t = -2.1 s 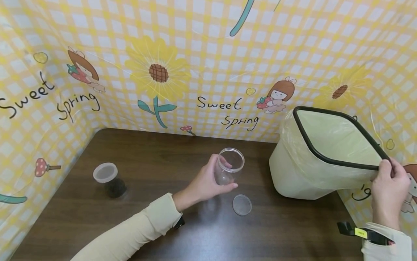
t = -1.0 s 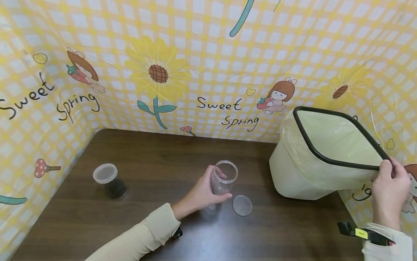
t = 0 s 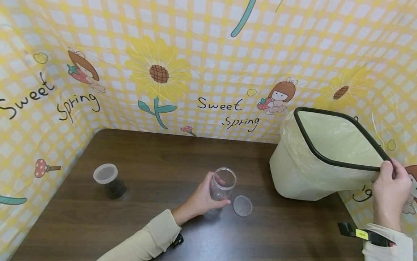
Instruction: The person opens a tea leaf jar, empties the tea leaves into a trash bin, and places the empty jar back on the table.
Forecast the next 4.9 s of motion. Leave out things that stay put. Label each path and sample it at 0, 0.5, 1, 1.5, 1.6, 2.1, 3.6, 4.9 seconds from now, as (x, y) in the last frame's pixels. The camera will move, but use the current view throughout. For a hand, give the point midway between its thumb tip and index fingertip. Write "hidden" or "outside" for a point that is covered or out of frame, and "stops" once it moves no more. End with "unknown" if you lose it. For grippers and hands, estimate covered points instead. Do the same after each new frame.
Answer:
empty clear plastic jar: (222, 185) (222, 186) (222, 187) (224, 191) stops

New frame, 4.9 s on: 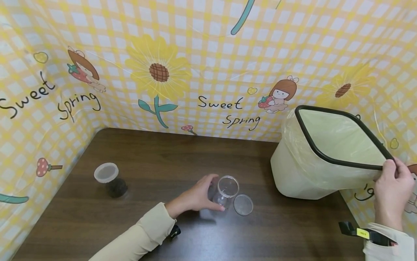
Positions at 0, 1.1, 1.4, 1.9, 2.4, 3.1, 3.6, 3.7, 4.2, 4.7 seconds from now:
left hand: (214, 190) (191, 176) (186, 171) (168, 163) (147, 160) (107, 158) (105, 165) (106, 166) (110, 173) (111, 173)

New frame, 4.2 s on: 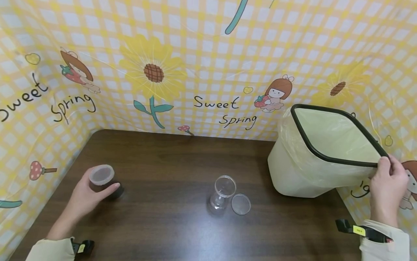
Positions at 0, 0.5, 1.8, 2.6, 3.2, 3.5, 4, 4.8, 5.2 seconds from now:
lidded clear jar of dark tea leaves: (107, 181) (107, 181) (108, 181) (109, 180) (112, 179) (115, 179) (119, 176) (126, 173) (133, 170)
left hand: (106, 175) (107, 175) (110, 175) (113, 174) (116, 172) (120, 172) (124, 170) (132, 169) (136, 170)
right hand: (373, 154) (372, 155) (375, 158) (384, 156) (382, 149) (365, 147) (344, 145) (329, 144) (320, 142)

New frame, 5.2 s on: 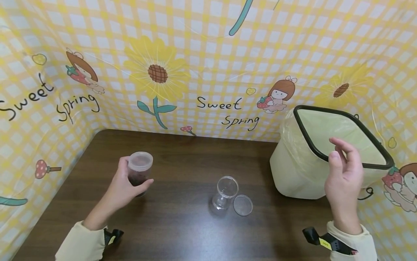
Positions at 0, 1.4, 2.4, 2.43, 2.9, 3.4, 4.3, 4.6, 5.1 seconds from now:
lidded clear jar of dark tea leaves: (139, 170) (171, 166) (188, 168) (188, 168) (198, 169) (209, 172) (214, 175) stops
left hand: (140, 169) (170, 167) (185, 169) (185, 169) (196, 170) (205, 173) (207, 172) (206, 174) (205, 179)
right hand: (323, 144) (260, 149) (240, 151) (239, 151) (223, 154) (213, 159) (206, 161) (205, 163) (203, 164)

